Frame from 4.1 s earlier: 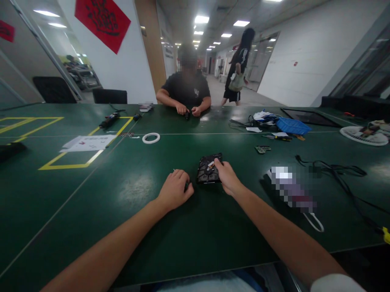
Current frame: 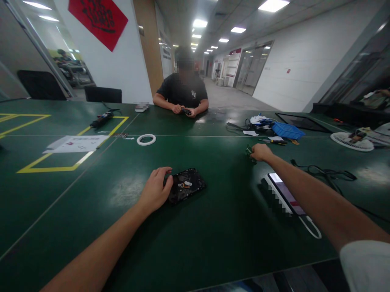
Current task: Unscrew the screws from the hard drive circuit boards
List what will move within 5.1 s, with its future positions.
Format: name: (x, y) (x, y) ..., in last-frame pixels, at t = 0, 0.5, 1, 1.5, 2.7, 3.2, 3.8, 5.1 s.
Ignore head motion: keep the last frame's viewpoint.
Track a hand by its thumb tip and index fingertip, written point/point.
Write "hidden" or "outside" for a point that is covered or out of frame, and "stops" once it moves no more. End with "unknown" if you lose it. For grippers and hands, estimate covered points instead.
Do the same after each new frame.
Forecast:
black hard drive: (185, 185) (185, 185) (187, 185) (186, 185) (184, 176) (186, 174) (187, 173) (186, 177)
green circuit board: (251, 155) (228, 155) (219, 153) (228, 160) (228, 156) (227, 164) (226, 158) (178, 182)
left hand: (171, 176)/(173, 169) (164, 180)/(172, 176) (175, 188)/(173, 174) (177, 208)/(176, 174) (166, 180)/(164, 165) (170, 180)/(168, 168) (185, 177)/(177, 168) (174, 191)/(177, 173)
right hand: (252, 155)/(254, 154) (232, 158)/(233, 158) (224, 154)/(224, 155) (232, 160)/(234, 161) (229, 160)/(229, 162) (225, 167)/(226, 164) (223, 163)/(224, 165) (189, 195)/(182, 189)

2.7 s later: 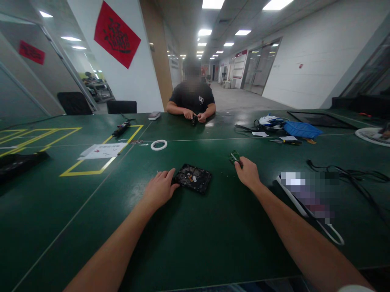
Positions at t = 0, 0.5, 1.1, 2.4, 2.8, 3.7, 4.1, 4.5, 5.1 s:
green circuit board: (235, 158) (235, 167) (234, 160) (188, 184) (189, 187) (189, 189) (194, 186) stops
left hand: (177, 182)/(175, 169) (180, 182)/(179, 171) (194, 179)/(186, 170) (184, 192)/(186, 176) (183, 193)/(185, 183) (182, 192)/(185, 185) (186, 195)/(190, 185) stops
right hand: (237, 162)/(237, 165) (234, 169)/(234, 166) (231, 166)/(232, 168) (198, 196)/(192, 190) (198, 197)/(193, 192) (198, 198)/(194, 194) (203, 192)/(201, 188) (195, 198)/(193, 189) (193, 198)/(192, 188)

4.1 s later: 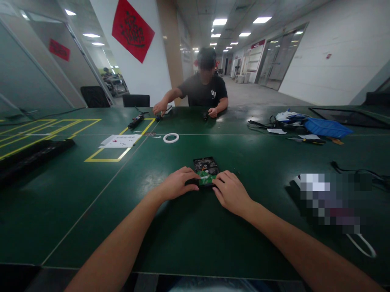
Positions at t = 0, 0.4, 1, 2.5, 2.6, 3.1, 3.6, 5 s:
green-handled screwdriver: (192, 182) (192, 181) (193, 181) (204, 177) (210, 176) (235, 168) (230, 172) (244, 170)
left hand: (198, 187)/(202, 178) (199, 186)/(203, 178) (201, 186)/(203, 177) (198, 175)/(203, 163) (196, 168)/(197, 163) (198, 169)/(197, 169) (203, 176)/(200, 164) (213, 185)/(203, 172)
right hand: (215, 186)/(213, 182) (207, 190)/(205, 182) (205, 191)/(204, 180) (217, 181)/(210, 173) (220, 177)/(214, 165) (232, 170)/(230, 169) (223, 177)/(221, 173) (240, 171)/(240, 171)

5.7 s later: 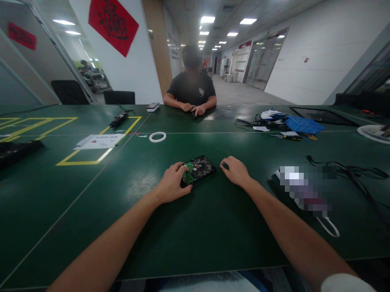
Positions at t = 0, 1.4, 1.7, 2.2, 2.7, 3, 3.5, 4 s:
black hard drive: (197, 170) (206, 187) (206, 187) stops
green circuit board: (189, 173) (199, 186) stops
green-handled screwdriver: (225, 165) (213, 175) (213, 175) (232, 160) (237, 159) (238, 159) (236, 160) (239, 156)
left hand: (190, 185)/(190, 169) (199, 204)/(203, 181) (199, 204)/(203, 181) (199, 204)/(203, 181) (199, 200)/(202, 177) stops
right hand: (222, 165)/(222, 165) (209, 175)/(208, 175) (208, 175)/(209, 175) (223, 156)/(221, 160) (244, 147)/(239, 154) (243, 147)/(236, 159) (238, 150)/(232, 159) (244, 144)/(236, 148)

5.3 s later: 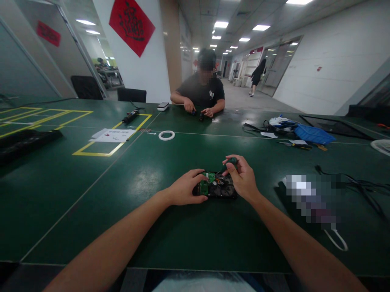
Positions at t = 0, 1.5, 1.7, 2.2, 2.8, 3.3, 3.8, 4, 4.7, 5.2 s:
left hand: (205, 201)/(210, 180) (205, 200)/(209, 179) (205, 200)/(209, 179) (206, 200)/(210, 179) (206, 200)/(210, 179) (205, 200)/(210, 179) (205, 200)/(210, 179) (205, 201)/(210, 179) (206, 201)/(210, 179) (204, 183)/(209, 177)

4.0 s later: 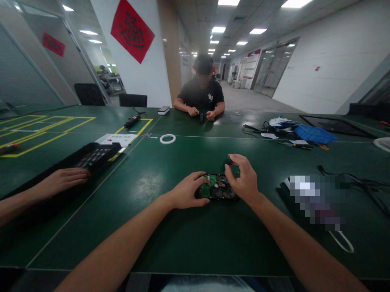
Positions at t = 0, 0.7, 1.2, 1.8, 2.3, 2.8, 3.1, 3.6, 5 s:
left hand: (208, 203)/(211, 182) (208, 203)/(211, 182) (205, 186)/(210, 180) (204, 195)/(208, 181) (203, 187)/(205, 182) (203, 190)/(206, 176) (203, 191)/(208, 180) (205, 188)/(209, 185) (203, 185)/(207, 182)

